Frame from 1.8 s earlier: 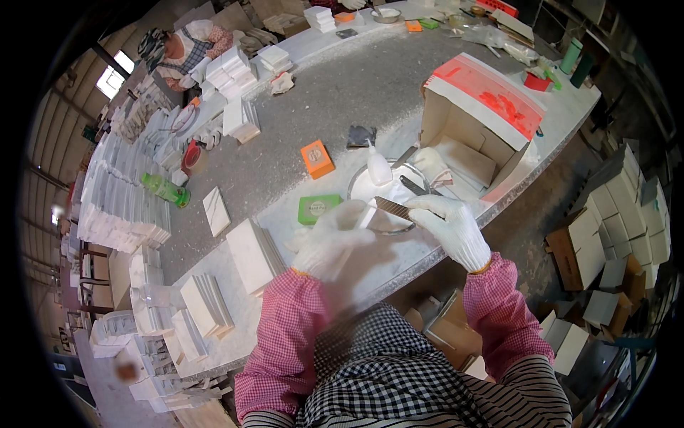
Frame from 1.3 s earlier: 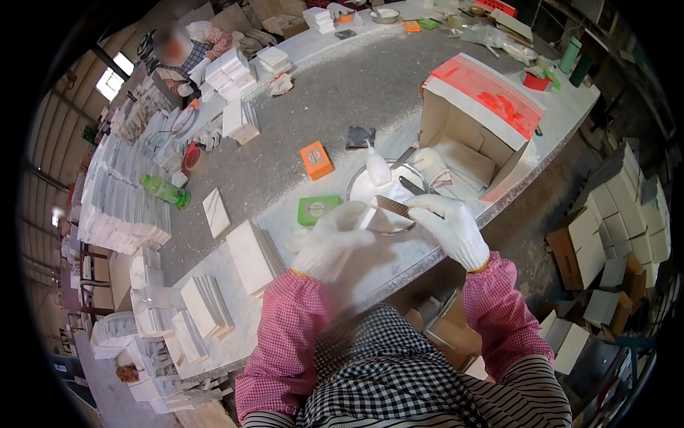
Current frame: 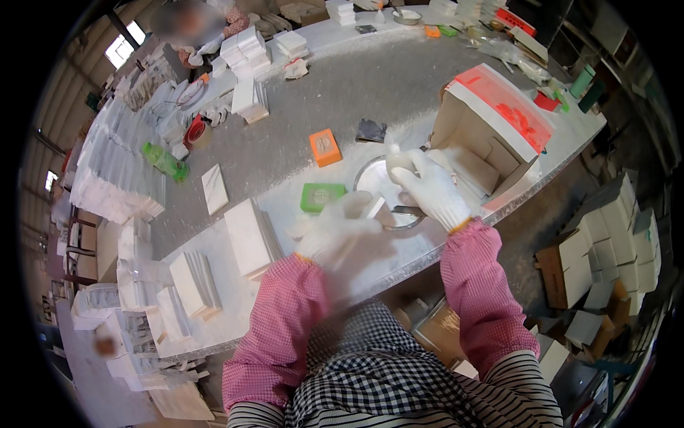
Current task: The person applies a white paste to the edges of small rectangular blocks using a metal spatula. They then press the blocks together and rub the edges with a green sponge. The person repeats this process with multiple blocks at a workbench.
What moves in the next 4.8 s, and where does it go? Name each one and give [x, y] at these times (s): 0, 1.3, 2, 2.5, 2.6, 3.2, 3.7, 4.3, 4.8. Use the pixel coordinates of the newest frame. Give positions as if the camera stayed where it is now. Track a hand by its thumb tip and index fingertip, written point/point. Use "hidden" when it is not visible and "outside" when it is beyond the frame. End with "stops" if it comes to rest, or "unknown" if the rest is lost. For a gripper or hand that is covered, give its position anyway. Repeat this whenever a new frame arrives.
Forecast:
white marble tile: [361, 223] [360, 227] [360, 226] [360, 226] [359, 226] [361, 227] [345, 228] [336, 222] [342, 230]
small white squeeze bottle: [399, 166] [415, 210] [415, 210] [415, 210] [414, 210] [416, 200] [391, 162] stops
left hand: [382, 231]/[380, 202] [381, 230]/[379, 202] [383, 232]/[381, 201] [382, 231]/[378, 202] [382, 232]/[378, 203] [382, 231]/[381, 202] [366, 215]/[362, 201] [344, 195]/[344, 201] [357, 211]/[326, 198]
right hand: [398, 172]/[402, 162] [425, 208]/[423, 204] [426, 209]/[424, 203] [425, 210]/[422, 203] [425, 209]/[421, 202] [428, 203]/[424, 196] [387, 163]/[393, 156] [419, 209]/[426, 201] [420, 209]/[426, 206]

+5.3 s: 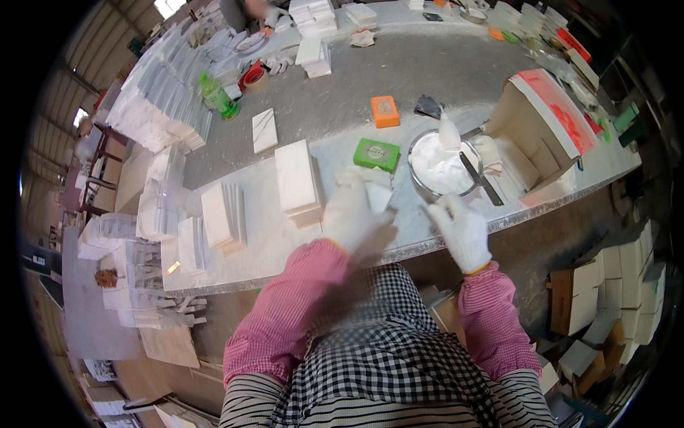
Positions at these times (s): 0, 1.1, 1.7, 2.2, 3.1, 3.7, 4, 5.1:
white marble tile: [374, 203] [361, 230] [360, 233] [357, 235] stops
flat metal scraper blade: [426, 197] [393, 213] [392, 224] stops
left hand: [390, 211]/[359, 186] [371, 248]/[365, 207] [374, 230]/[380, 206] [372, 226]/[389, 213] [377, 223]/[387, 215] [376, 223]/[389, 206] [377, 224]/[387, 214] [377, 222]/[385, 213]
right hand: [433, 210]/[439, 206] [405, 225]/[409, 222] [401, 241]/[402, 237] [399, 243]/[401, 239] [400, 246]/[403, 246] [411, 237]/[410, 235] [409, 237]/[411, 237] [406, 235]/[409, 236]

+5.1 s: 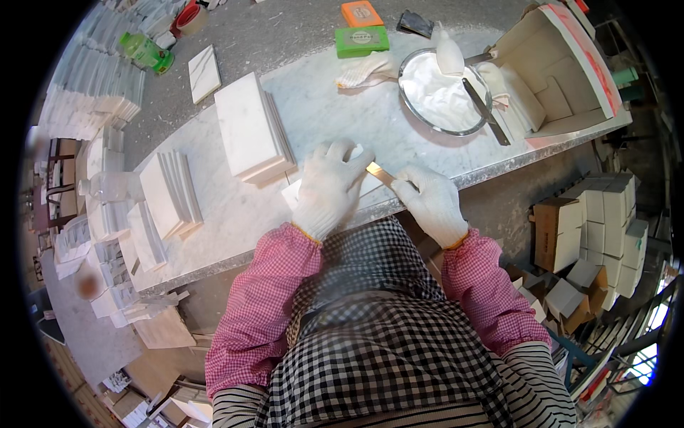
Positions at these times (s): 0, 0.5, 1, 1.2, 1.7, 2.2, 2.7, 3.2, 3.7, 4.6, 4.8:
flat metal scraper blade: [383, 175] [380, 175] [381, 175] [379, 177] [397, 156] [394, 179] [383, 176] [380, 172] [379, 170] [392, 173] [383, 159]
left hand: [360, 168]/[369, 155] [359, 168]/[366, 155] [360, 169]/[366, 155] [359, 166]/[367, 155] [362, 166]/[362, 153] [360, 158]/[351, 134] [363, 198]/[351, 148] stops
right hand: [398, 182]/[400, 182] [392, 182]/[393, 183] [396, 182]/[396, 181] [391, 185]/[395, 185] [414, 175]/[412, 170] [411, 198]/[411, 194] [399, 192]/[400, 191] [392, 189]/[396, 191] [394, 185]/[398, 185] [409, 190]/[413, 193] [396, 179]/[401, 176]

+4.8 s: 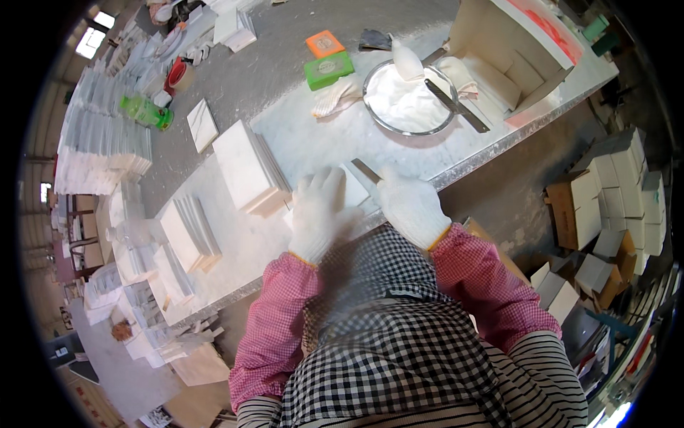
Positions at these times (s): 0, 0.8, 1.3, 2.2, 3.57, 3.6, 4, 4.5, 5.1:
white marble tile: [328, 203] [325, 203] [328, 205] [328, 203] [328, 201] [329, 201] [325, 202] [346, 212] [350, 212]
flat metal scraper blade: [368, 172] [353, 172] [367, 189] [372, 197] [354, 178] [354, 178] [379, 183] [355, 168] [354, 169]
left hand: [356, 213]/[339, 171] [353, 212]/[340, 174] [357, 212]/[337, 172] [356, 212]/[336, 171] [352, 213]/[340, 174] [352, 213]/[340, 174] [352, 205]/[330, 172] [344, 186]/[323, 180] [347, 187]/[331, 169]
right hand: [383, 188]/[388, 184] [368, 183]/[368, 178] [382, 199]/[380, 192] [390, 210]/[387, 201] [372, 205]/[373, 200] [370, 204]/[372, 200] [397, 198]/[398, 199] [365, 184]/[371, 183] [365, 190]/[368, 188]

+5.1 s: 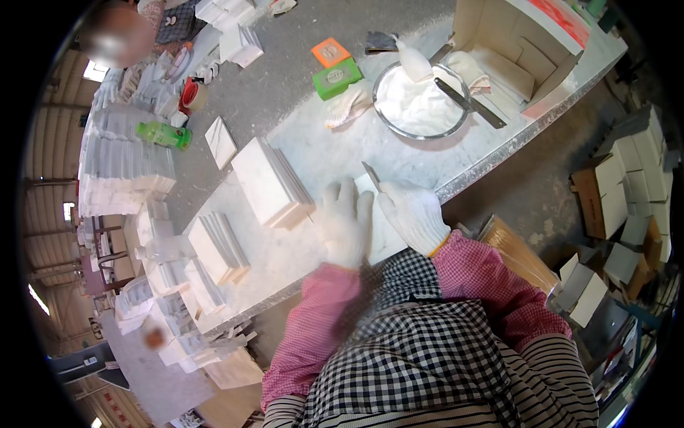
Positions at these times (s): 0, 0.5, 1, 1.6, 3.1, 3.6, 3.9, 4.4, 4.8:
white marble tile: [372, 219] [373, 219] [372, 219] [373, 221] [372, 220] [361, 220] [348, 216] stops
flat metal scraper blade: [373, 177] [372, 175] [366, 169] [372, 176] [372, 176] [402, 180] [405, 184] [383, 194] [370, 189]
left hand: [367, 195]/[350, 178] [368, 197]/[355, 179] [366, 196]/[355, 181] [367, 195]/[354, 181] [367, 196]/[354, 182] [387, 213]/[351, 189] [366, 237]/[350, 184] [366, 233]/[345, 193] [366, 237]/[346, 193]
right hand: [385, 196]/[388, 194] [383, 194]/[387, 194] [376, 189]/[382, 192] [383, 195]/[387, 196] [381, 200]/[385, 200] [417, 195]/[421, 199] [417, 199]/[418, 199] [401, 204]/[401, 201] [396, 205]/[395, 202]

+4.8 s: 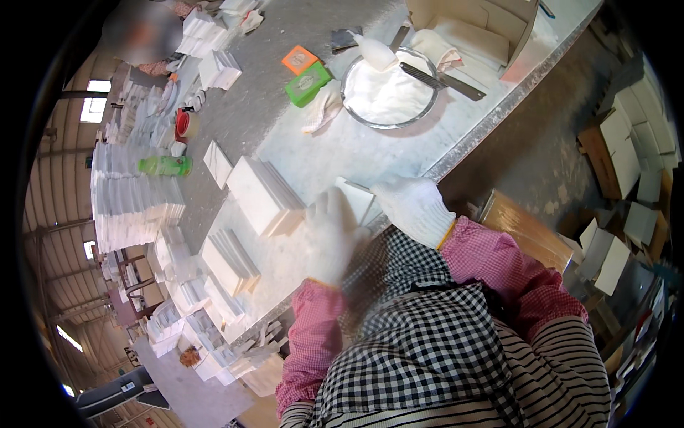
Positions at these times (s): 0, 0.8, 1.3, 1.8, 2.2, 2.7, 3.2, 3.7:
white marble tile: [342, 216] [346, 222] [348, 229] [353, 226] [348, 218] [363, 174] [363, 180] [373, 181]
flat metal scraper blade: [357, 186] [368, 156] [361, 171] [345, 181] [369, 148] hidden hidden hidden
left hand: [363, 233]/[335, 193] [362, 233]/[322, 203] [367, 237]/[319, 210] [360, 231]/[341, 207] [328, 223]/[305, 210] [339, 205]/[346, 185] [325, 199]/[331, 174] [335, 211]/[342, 194]
right hand: [384, 197]/[384, 194] [391, 182]/[377, 172] [370, 203]/[364, 193] [368, 234]/[353, 224] [383, 196]/[374, 183] [420, 161]/[399, 151] [413, 184]/[399, 173] [404, 193]/[394, 190]

